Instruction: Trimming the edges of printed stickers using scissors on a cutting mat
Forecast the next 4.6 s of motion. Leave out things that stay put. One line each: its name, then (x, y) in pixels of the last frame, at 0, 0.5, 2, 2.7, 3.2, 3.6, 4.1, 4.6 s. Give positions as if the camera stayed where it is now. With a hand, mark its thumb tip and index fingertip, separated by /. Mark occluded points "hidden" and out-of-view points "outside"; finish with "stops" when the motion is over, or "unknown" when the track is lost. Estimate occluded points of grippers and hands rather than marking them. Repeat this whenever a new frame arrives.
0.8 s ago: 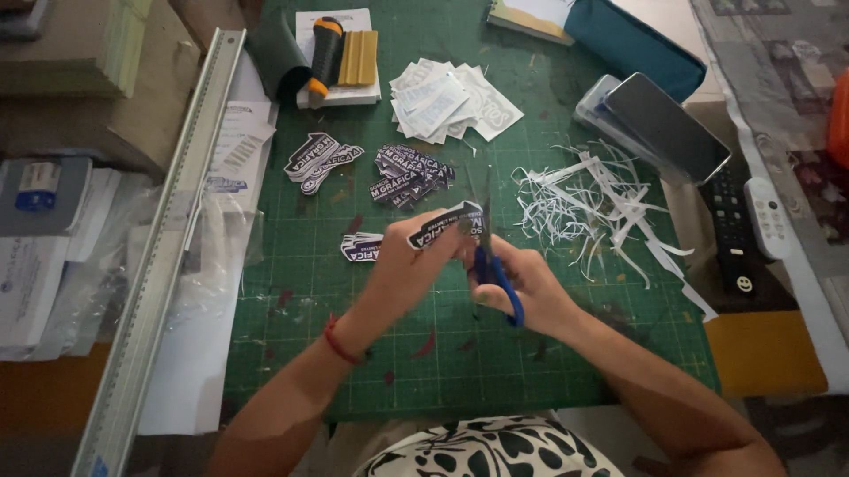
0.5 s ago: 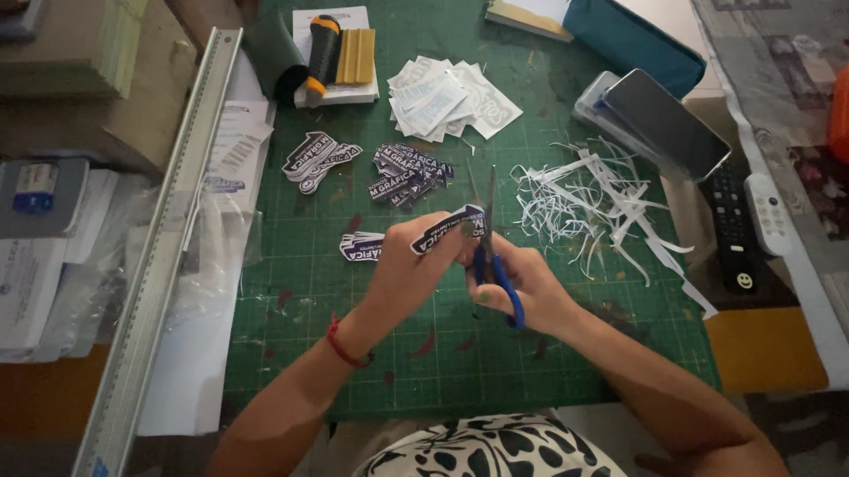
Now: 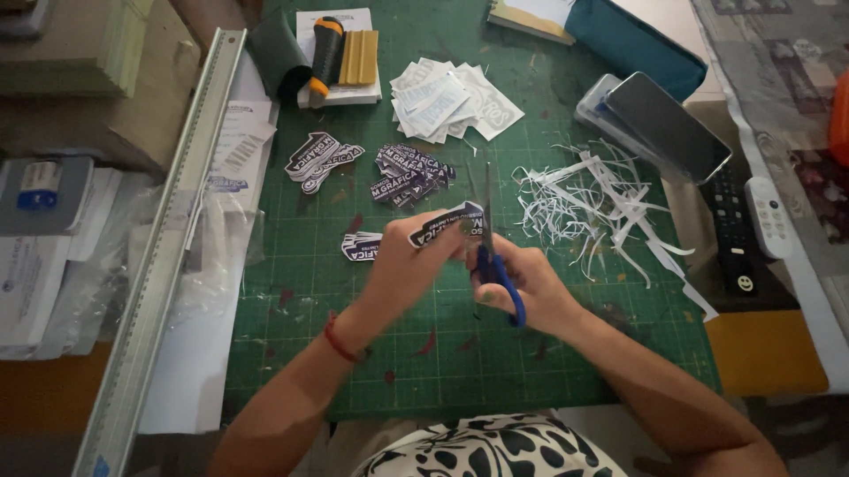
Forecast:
blue-handled scissors: (488, 253) (487, 256) (479, 268) (482, 265) (493, 254) (492, 253) (485, 253) (476, 262)
dark printed sticker with white lettering: (448, 224) (444, 224) (437, 234) (443, 233) (456, 213) (455, 209) (450, 196) (455, 194)
left hand: (462, 223)/(455, 255) (456, 233)/(451, 254) (451, 252)/(446, 266) (453, 248)/(451, 265) (450, 228)/(447, 248) (457, 229)/(457, 245) (441, 221)/(441, 230) (436, 205)/(433, 223)
right hand: (469, 295)/(470, 277) (467, 301)/(469, 279) (469, 316)/(463, 294) (475, 308)/(468, 289) (473, 296)/(472, 278) (472, 294)/(475, 274) (467, 296)/(476, 280) (469, 310)/(465, 291)

